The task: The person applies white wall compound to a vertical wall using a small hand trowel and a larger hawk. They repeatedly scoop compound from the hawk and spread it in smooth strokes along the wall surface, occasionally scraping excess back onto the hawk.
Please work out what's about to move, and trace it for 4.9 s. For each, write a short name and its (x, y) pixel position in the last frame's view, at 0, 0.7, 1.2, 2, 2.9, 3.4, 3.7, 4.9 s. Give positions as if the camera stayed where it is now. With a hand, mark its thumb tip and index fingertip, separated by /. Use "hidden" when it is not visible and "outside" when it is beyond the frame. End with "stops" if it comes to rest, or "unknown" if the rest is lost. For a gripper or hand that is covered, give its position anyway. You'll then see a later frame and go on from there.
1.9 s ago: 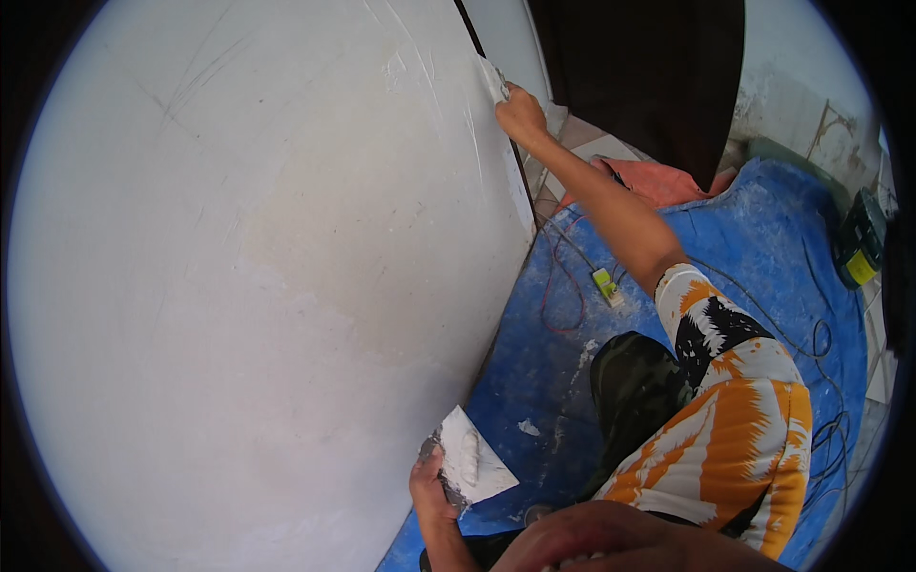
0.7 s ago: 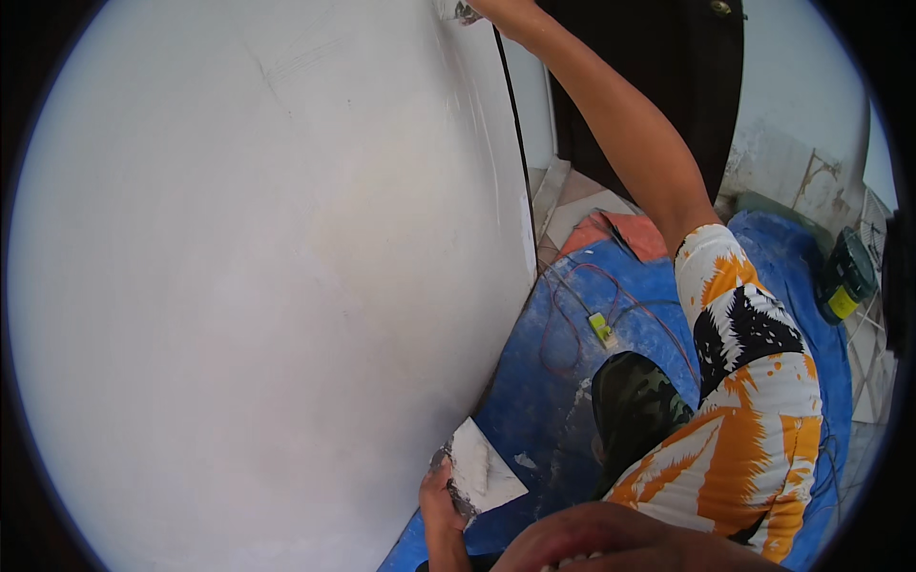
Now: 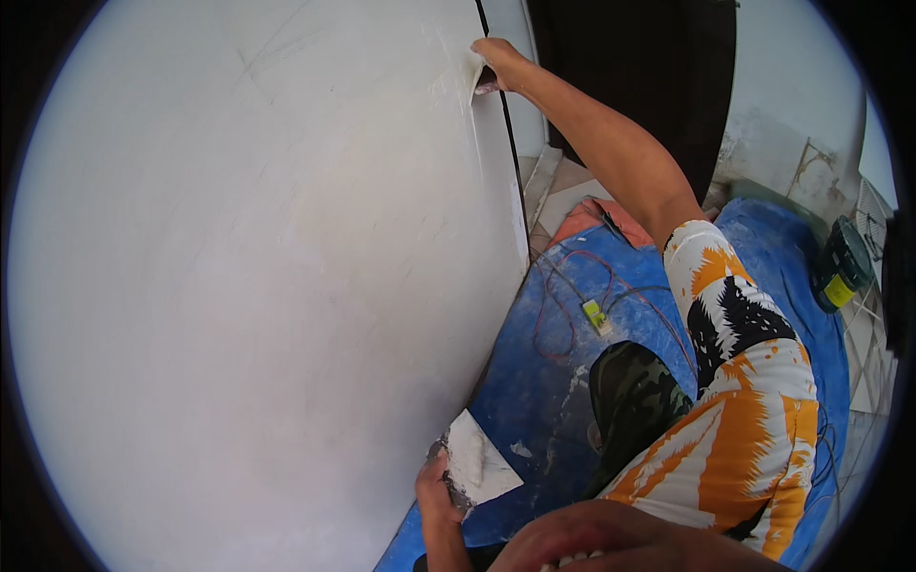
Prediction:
flat metal plaster scraper: (479, 74) (499, 400) (520, 425) (499, 325) (526, 425) (522, 368) (502, 260) (505, 144)
flat metal plaster scraper: (474, 463) (453, 421) (439, 450) (416, 436) (406, 453) (386, 472) (459, 487) (471, 488)
left hand: (442, 453)/(454, 442) (425, 422)/(435, 407) (412, 437)/(421, 428) (379, 448)/(382, 423) (370, 447)/(381, 434) (357, 476)/(362, 452) (421, 485)/(426, 469) (434, 485)/(439, 470)
right hand: (470, 51)/(469, 55) (529, 400)/(492, 418) (536, 425)/(502, 456) (526, 352)/(493, 329) (535, 427)/(514, 443) (531, 370)/(514, 366) (501, 246)/(494, 243) (507, 136)/(502, 133)

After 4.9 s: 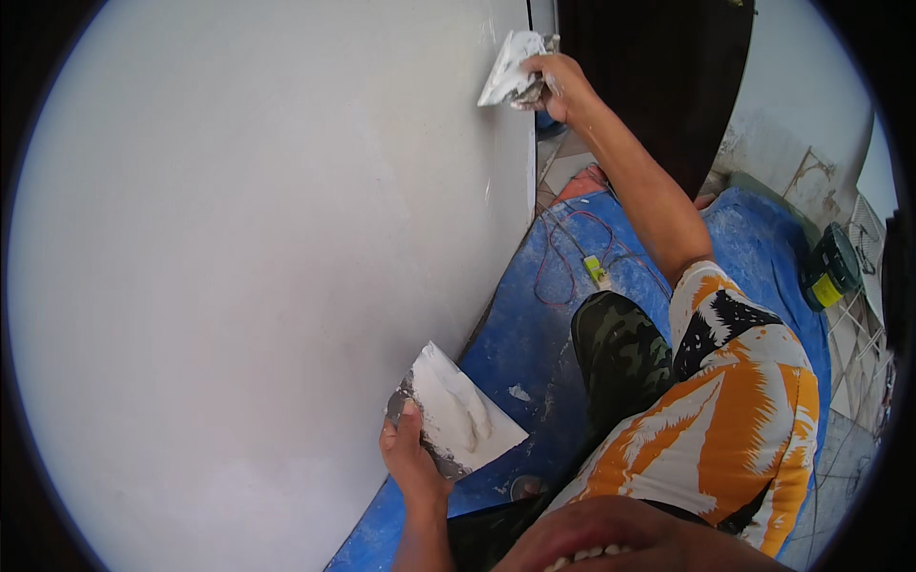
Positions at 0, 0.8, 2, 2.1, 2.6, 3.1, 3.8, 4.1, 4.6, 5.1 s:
flat metal plaster scraper: (517, 70) hidden (472, 89) (503, 366) (511, 341) (488, 166) outside outside (494, 38) (515, 144)
flat metal plaster scraper: (452, 413) (454, 410) (451, 382) (452, 373) (470, 387) (485, 387) (494, 407) (471, 408) (447, 418) (434, 423)
left hand: (412, 405)/(418, 391) (411, 399)/(419, 385) (410, 389)/(426, 362) (410, 386)/(424, 360) (466, 414)/(465, 397) (473, 419)/(465, 399) (486, 429)/(477, 412) (454, 428)/(455, 416) (418, 417)/(417, 406) (402, 418)/(399, 406)
right hand: (520, 62)/(514, 61) outside (483, 98)/(443, 69) (514, 342)/(476, 325) (537, 313)/(507, 320) (486, 154)/(482, 153) outside outside (488, 26)/(487, 32) (510, 134)/(508, 122)

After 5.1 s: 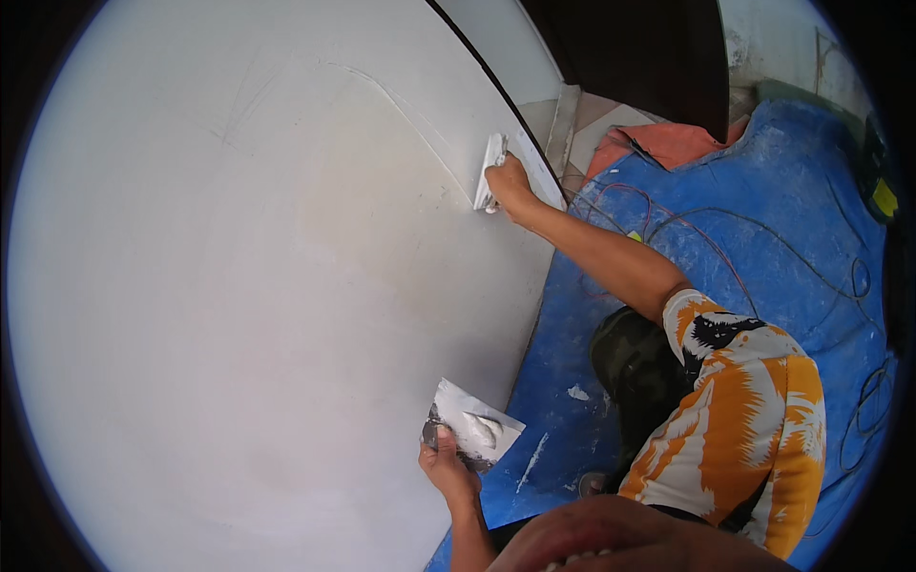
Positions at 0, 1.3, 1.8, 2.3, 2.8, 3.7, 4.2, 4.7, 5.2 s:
flat metal plaster scraper: (492, 172) (340, 53) (529, 223) (518, 283) (498, 379) (535, 323) (516, 326) (541, 229) (511, 185)
flat metal plaster scraper: (471, 428) (483, 424) (483, 419) (492, 410) (481, 393) (471, 381) (479, 379) (520, 366) (547, 372)
left hand: (441, 427)/(443, 417) (456, 418)/(464, 413) (454, 418)/(461, 407) (458, 411)/(469, 396) (457, 402)/(466, 379) (446, 392)/(451, 373) (448, 399)/(456, 377) (520, 385)/(516, 366) (541, 392)/(539, 378)
right hand: (481, 167)/(481, 154) (327, 44)/(332, 39) (520, 206)/(519, 202) (319, 36)/(325, 36) (514, 357)/(487, 377) (525, 305)/(517, 302) (528, 330)/(511, 321) (552, 224)/(539, 226) (509, 186)/(507, 185)

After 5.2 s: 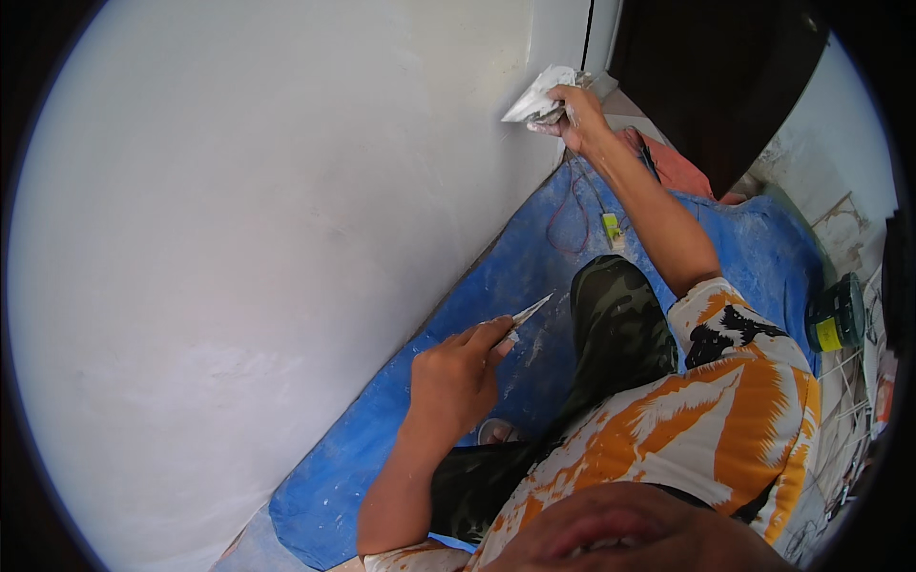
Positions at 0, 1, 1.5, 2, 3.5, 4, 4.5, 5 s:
flat metal plaster scraper: (541, 97) (554, 34) (546, 6) outside (496, 304) (567, 213) (549, 194) (563, 139)
flat metal plaster scraper: (524, 316) (516, 339) (507, 344) (509, 341) (440, 323) (512, 268) (545, 357) (527, 365)
left hand: (504, 341)/(508, 321) (496, 362)/(499, 344) (490, 355)/(494, 339) (493, 354)/(496, 336) (410, 309)/(428, 292) (516, 301)/(523, 274) (533, 369)/(526, 364) (519, 369)/(510, 367)
right hand: (540, 96)/(535, 96) (558, 21)/(550, 25) outside outside (519, 303)/(485, 313) (585, 196)/(561, 185) (554, 188)/(546, 183) (563, 127)/(558, 127)

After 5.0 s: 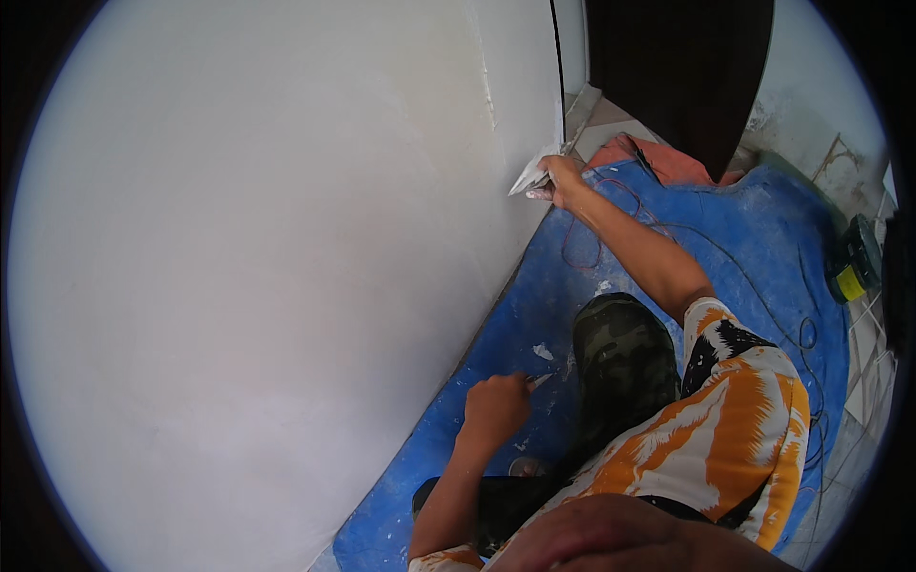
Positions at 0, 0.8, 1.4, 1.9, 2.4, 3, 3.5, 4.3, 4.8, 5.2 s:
flat metal plaster scraper: (537, 173) outside (481, 1) (526, 156) outside (457, 416) (480, 331) (452, 350) (460, 404) (477, 404)
flat metal plaster scraper: (535, 383) (509, 374) (508, 379) (509, 377) (510, 374) (432, 352) (438, 388) (494, 542) outside outside
left hand: (528, 388)/(522, 386) (513, 360)/(506, 360) (511, 362)/(505, 359) (511, 366)/(505, 363) (513, 358)/(506, 355) (417, 372)/(434, 353) (454, 409)/(436, 391) (491, 549)/(486, 553) outside outside
right hand: (533, 162)/(530, 162) outside outside (526, 149)/(526, 145) outside (485, 399)/(443, 420) (492, 307)/(471, 325) (455, 330)/(448, 341) (452, 389)/(446, 401) (464, 403)/(453, 396)

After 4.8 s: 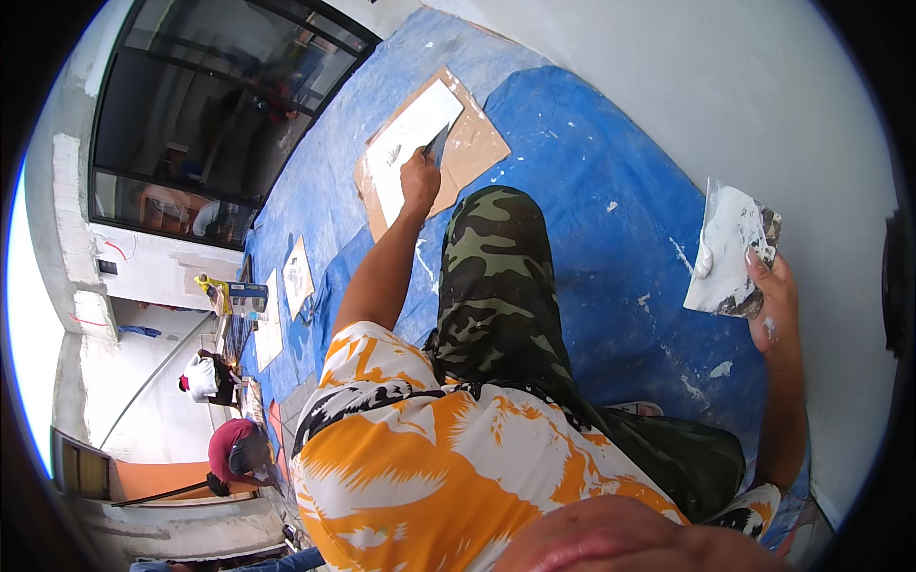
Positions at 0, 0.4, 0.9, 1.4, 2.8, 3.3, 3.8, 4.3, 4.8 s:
flat metal plaster scraper: (731, 252) (715, 272) (685, 194) (697, 198) (640, 189) (643, 192) (652, 201) (647, 200) (647, 211)
flat metal plaster scraper: (435, 147) (379, 203) (394, 160) (403, 165) (413, 165) (401, 154) (403, 162) (408, 165) (414, 166)
left hand: (431, 154)/(428, 151) (375, 209)/(372, 206) (385, 170)/(388, 163) (392, 168)/(398, 163) (409, 175)/(413, 171) (393, 158)/(397, 155) (389, 160)/(393, 155) (395, 164)/(399, 159) (411, 180)/(415, 172)
right hand: (756, 252)/(739, 234) (725, 257)/(736, 246) (685, 170)/(716, 151) (701, 179)/(726, 158) (637, 165)/(662, 160) (642, 168)/(669, 165) (648, 176)/(679, 174) (644, 178)/(674, 173) (647, 188)/(674, 184)

